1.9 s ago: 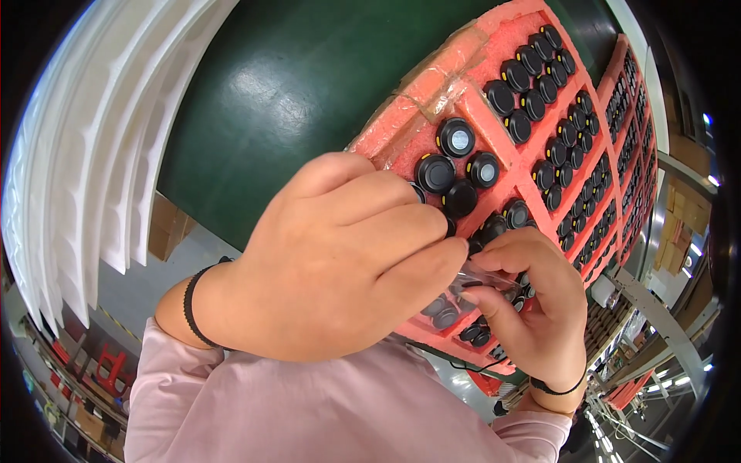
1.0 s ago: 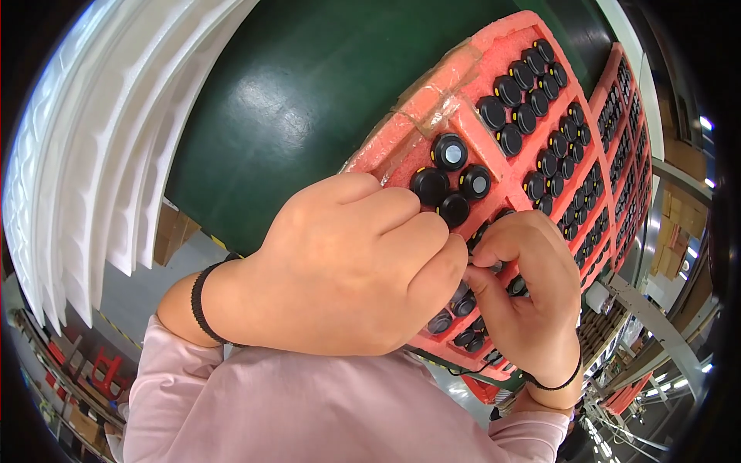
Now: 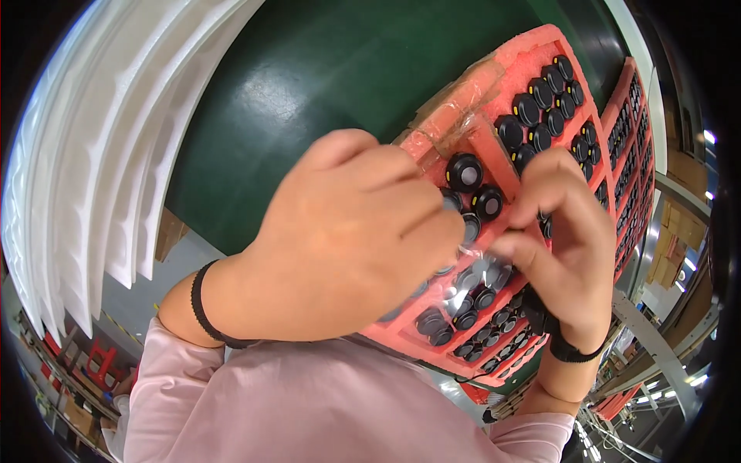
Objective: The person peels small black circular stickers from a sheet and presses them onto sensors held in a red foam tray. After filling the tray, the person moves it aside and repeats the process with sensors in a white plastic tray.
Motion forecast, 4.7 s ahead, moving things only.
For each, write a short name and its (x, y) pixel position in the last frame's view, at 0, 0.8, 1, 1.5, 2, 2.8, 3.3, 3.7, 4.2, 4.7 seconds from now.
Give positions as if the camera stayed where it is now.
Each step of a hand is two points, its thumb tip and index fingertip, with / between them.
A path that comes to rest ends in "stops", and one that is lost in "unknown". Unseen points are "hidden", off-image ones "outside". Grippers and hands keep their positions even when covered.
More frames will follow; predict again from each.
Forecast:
clear sheet of black stickers: (452, 289) (451, 305) (452, 306) (451, 307) (452, 306) (451, 298) (454, 299) (479, 341) (470, 308) (467, 313)
small black round sticker: hidden hidden hidden hidden hidden hidden (481, 278) (484, 244) (485, 207) (485, 207)
left hand: (422, 259)/(428, 232) (420, 275)/(414, 266) (421, 275)/(412, 267) (421, 274)/(412, 265) (423, 272)/(420, 258) (425, 286)/(434, 248) (429, 294)/(441, 254) (429, 334)/(441, 308) (435, 303)/(436, 289) (441, 296)/(434, 288)
right hand: (489, 235)/(509, 222) (482, 192)/(491, 187) (481, 193)/(489, 188) (480, 191)/(491, 189) (491, 191)/(504, 185) (471, 287)/(494, 275) (471, 294)/(492, 282) (498, 277)/(515, 263) (495, 219)/(499, 212) (495, 216)/(500, 213)

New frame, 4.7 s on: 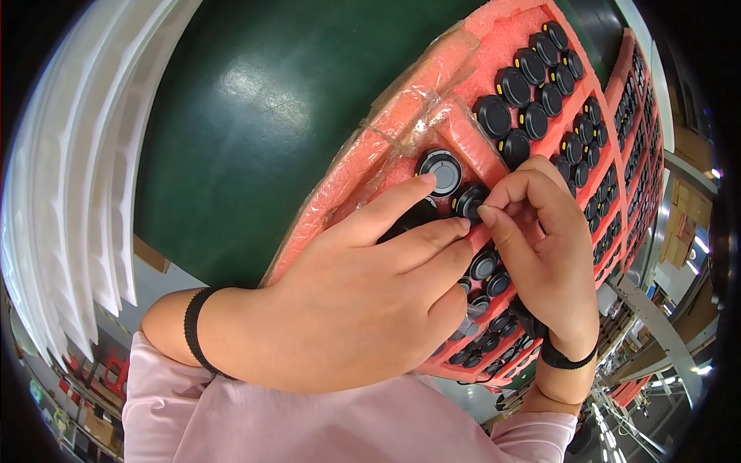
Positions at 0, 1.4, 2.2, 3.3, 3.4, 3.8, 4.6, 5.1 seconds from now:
clear sheet of black stickers: (461, 324) (440, 316) (409, 372) (442, 352) (441, 353) (431, 422) hidden hidden
small black round sticker: (476, 208) (464, 166) (464, 166) hidden hidden hidden hidden hidden
left hand: (432, 306)/(424, 298) (405, 309)/(419, 285) (366, 355)/(396, 346) (423, 342)/(439, 335) (423, 343)/(437, 335) (434, 440)/(416, 403) unknown
right hand: (491, 214)/(495, 211) (497, 299)/(497, 274) (398, 366)/(414, 368) (427, 359)/(454, 351) (425, 361)/(453, 351) (382, 357)/(403, 333) (445, 328)/(475, 314) (520, 323)/(535, 314)

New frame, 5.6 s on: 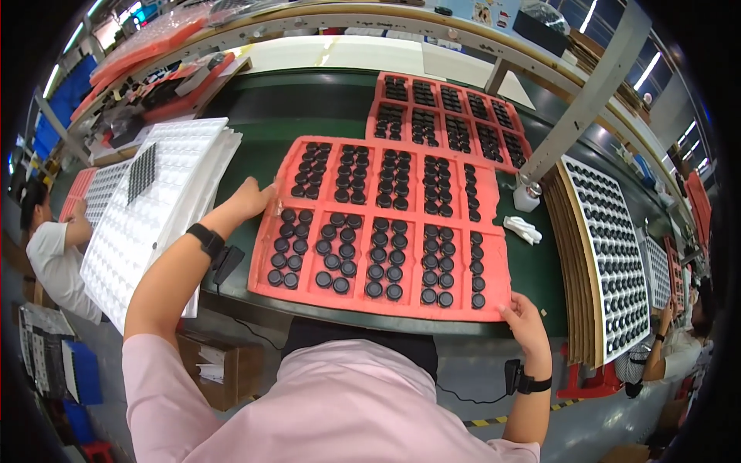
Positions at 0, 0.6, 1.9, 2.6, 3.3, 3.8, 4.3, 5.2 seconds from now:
red foam tray of sensors: (389, 218) (392, 249) (381, 234) (398, 216) (412, 140) (396, 131) (452, 140) (461, 167)
red foam tray of sensors: (452, 118) (453, 121) (400, 108) (400, 108) (400, 108) (400, 108) hidden hidden
left hand: (276, 186)/(258, 187) (377, 118)/(370, 131) (270, 144)/(261, 156) (295, 188)/(293, 196) (308, 98)/(302, 106) (292, 97)/(282, 109) (373, 107)/(363, 96) unknown
right hand: (499, 304)/(501, 293) (494, 329)/(496, 327) (495, 274)/(494, 267) (501, 217)/(496, 223) (509, 127)/(508, 134) (474, 109)/(476, 118) (552, 152)/(554, 153) unknown

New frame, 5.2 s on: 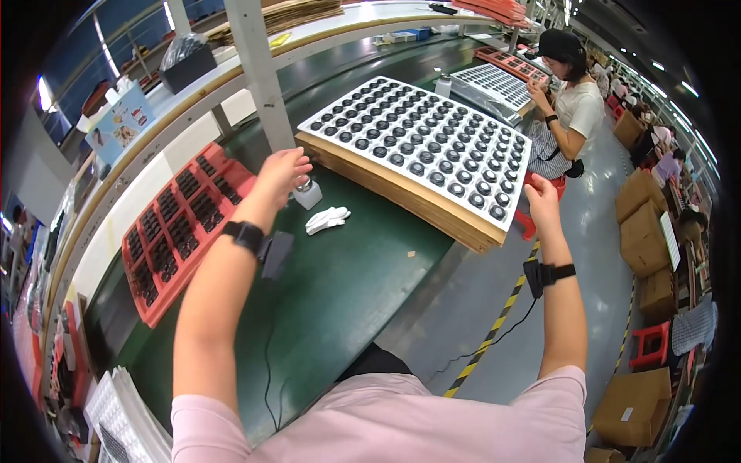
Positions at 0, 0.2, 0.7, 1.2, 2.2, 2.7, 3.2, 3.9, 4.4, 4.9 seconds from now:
white sensor tray on cardboard: (428, 137) (428, 137) (428, 137) (419, 106) (418, 93) (419, 93) (480, 171) outside outside (239, 316)
left hand: (298, 149)/(298, 153) (331, 125)/(327, 133) (300, 103)/(306, 109) (333, 97)/(335, 101) (336, 90)/(335, 91) (328, 92)/(330, 89) (337, 165)/(340, 150) outside outside (195, 403)/(190, 380)
right hand: (523, 181)/(523, 175) (527, 165)/(520, 167) (495, 135)/(487, 139) (501, 131)/(496, 133) (504, 113)/(493, 114) (520, 117)/(509, 109) (611, 204)/(597, 188) outside/(626, 437) (551, 436)/(526, 406) (374, 267)/(356, 254)

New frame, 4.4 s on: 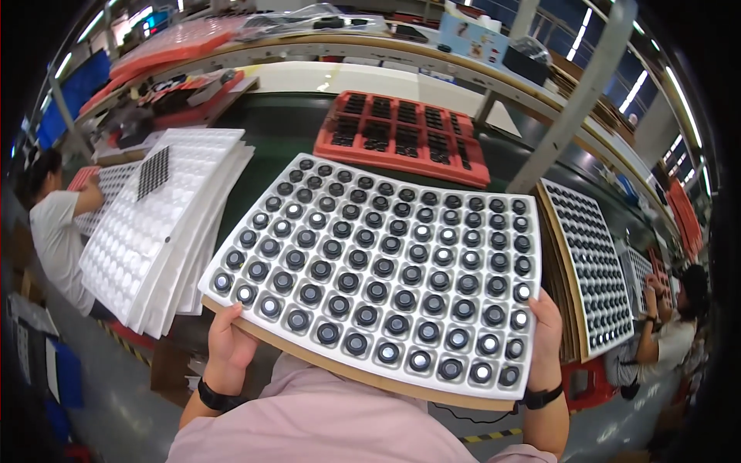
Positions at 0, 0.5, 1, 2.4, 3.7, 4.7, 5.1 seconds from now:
clear sheet of black stickers: (153, 174) (153, 174) (153, 174) (143, 289) (267, 314) (273, 323) (268, 318)
white sensor tray on cardboard: (384, 264) (350, 186) (302, 187) (368, 236) stops
left hand: (241, 305)/(248, 276) (271, 223)/(273, 212) (232, 228)/(242, 234) (62, 332)/(61, 322) (206, 262)/(204, 253) (199, 275)/(197, 271) (197, 277)/(193, 274)
right hand: (532, 300)/(519, 275) (447, 201)/(437, 192) (401, 198)/(402, 192) (130, 280)/(122, 268) (212, 259)/(210, 254) (205, 272)/(202, 267) (205, 267)/(201, 263)

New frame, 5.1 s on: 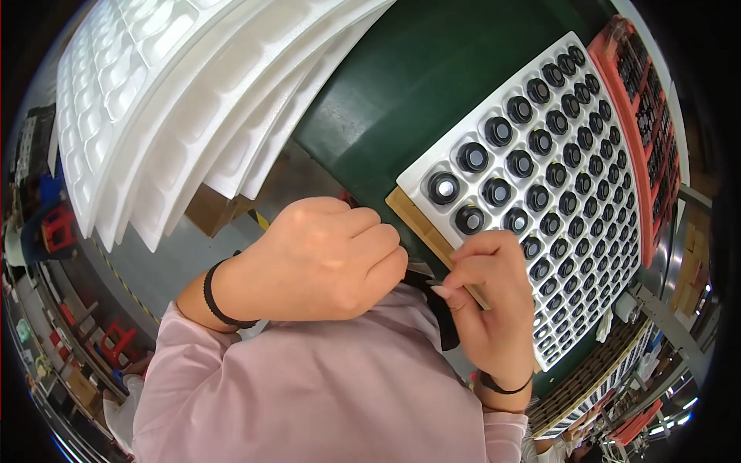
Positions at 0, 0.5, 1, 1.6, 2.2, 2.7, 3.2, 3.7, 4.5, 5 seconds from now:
clear sheet of black stickers: (417, 272) (316, 165) hidden hidden (392, 335) outside outside outside (549, 416) (532, 361)
small black round sticker: (434, 284) (447, 187) (444, 188) (442, 187) (450, 186) stops
left hand: (379, 277)/(371, 259) (374, 224)/(363, 214) (363, 208)/(357, 205) (365, 209)/(355, 206) (373, 348)/(348, 326) unknown
right hand: (449, 283)/(453, 279) (433, 169)/(438, 164) (421, 164)/(424, 160) (422, 161)/(428, 159) (433, 331)/(444, 295) outside outside outside (545, 418)/(565, 412) (529, 365)/(547, 360)

